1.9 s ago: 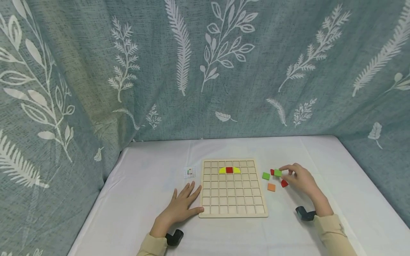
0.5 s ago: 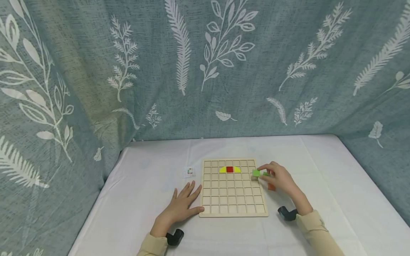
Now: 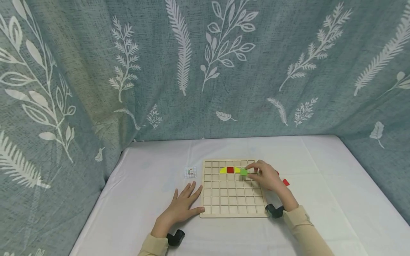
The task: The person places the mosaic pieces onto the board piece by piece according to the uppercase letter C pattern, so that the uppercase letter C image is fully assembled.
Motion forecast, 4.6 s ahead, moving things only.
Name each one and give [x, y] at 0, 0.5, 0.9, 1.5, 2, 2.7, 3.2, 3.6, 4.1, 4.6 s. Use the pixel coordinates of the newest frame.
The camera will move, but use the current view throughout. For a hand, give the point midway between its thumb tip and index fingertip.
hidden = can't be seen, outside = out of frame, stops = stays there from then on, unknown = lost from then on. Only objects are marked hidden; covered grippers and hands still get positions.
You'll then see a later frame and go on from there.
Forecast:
green square tile: [244, 172] [236, 171] [230, 172] [223, 174] stops
right hand: [237, 171] [229, 171] [223, 171] [217, 172] [216, 174] [218, 174] [224, 173] [232, 172] [243, 171] [253, 171]

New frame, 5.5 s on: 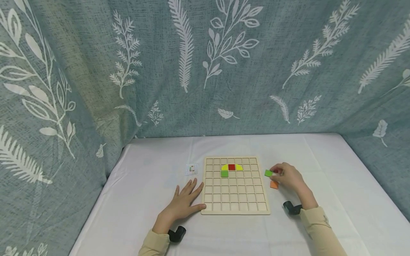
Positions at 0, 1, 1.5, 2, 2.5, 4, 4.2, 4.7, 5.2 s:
green square tile: [268, 173] [266, 171] [260, 175] [253, 177] [244, 178] [225, 181] stops
right hand: [261, 172] [258, 171] [252, 174] [245, 176] [236, 177] [217, 180] [217, 180] [218, 181] [223, 180]

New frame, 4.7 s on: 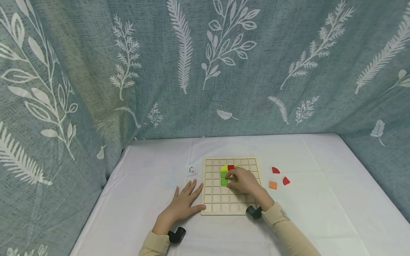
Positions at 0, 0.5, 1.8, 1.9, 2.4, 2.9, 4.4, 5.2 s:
red quarter-circle tile: [275, 170] [275, 170] [275, 170] [275, 170] [275, 170] [275, 169] [263, 171] [251, 174]
right hand: [217, 181] [223, 180] [250, 169] [252, 168] [262, 166] [263, 168] [250, 170] [240, 174]

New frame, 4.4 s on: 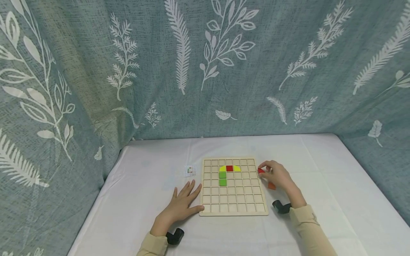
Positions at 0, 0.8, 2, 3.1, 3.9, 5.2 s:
red quarter-circle tile: [261, 171] [250, 175] [237, 184] [224, 188] stops
right hand: [248, 170] [238, 174] [225, 183] [213, 188] [216, 189] [218, 187]

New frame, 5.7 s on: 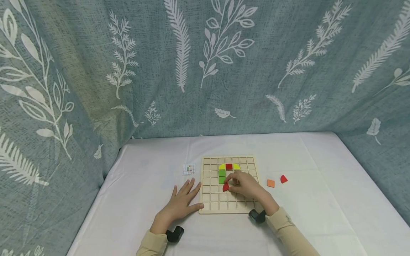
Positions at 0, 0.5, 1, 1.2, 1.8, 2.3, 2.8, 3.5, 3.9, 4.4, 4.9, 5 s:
right hand: [218, 184] [218, 185] [216, 184] [216, 183] [216, 187] [215, 187] [216, 186] [219, 186] [226, 183] [236, 183] [247, 184] [248, 183]

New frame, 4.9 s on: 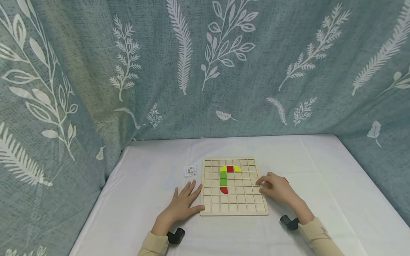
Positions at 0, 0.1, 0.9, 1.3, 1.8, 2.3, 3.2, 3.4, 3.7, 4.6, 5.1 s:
orange square tile: [270, 185] [270, 185] [272, 185] [272, 185] [270, 182] [262, 181] [243, 183] [240, 185] [236, 187] [233, 190] [232, 190]
right hand: [248, 185] [249, 185] [263, 184] [264, 184] [262, 180] [254, 180] [237, 182] [233, 183] [228, 186] [225, 188] [225, 189]

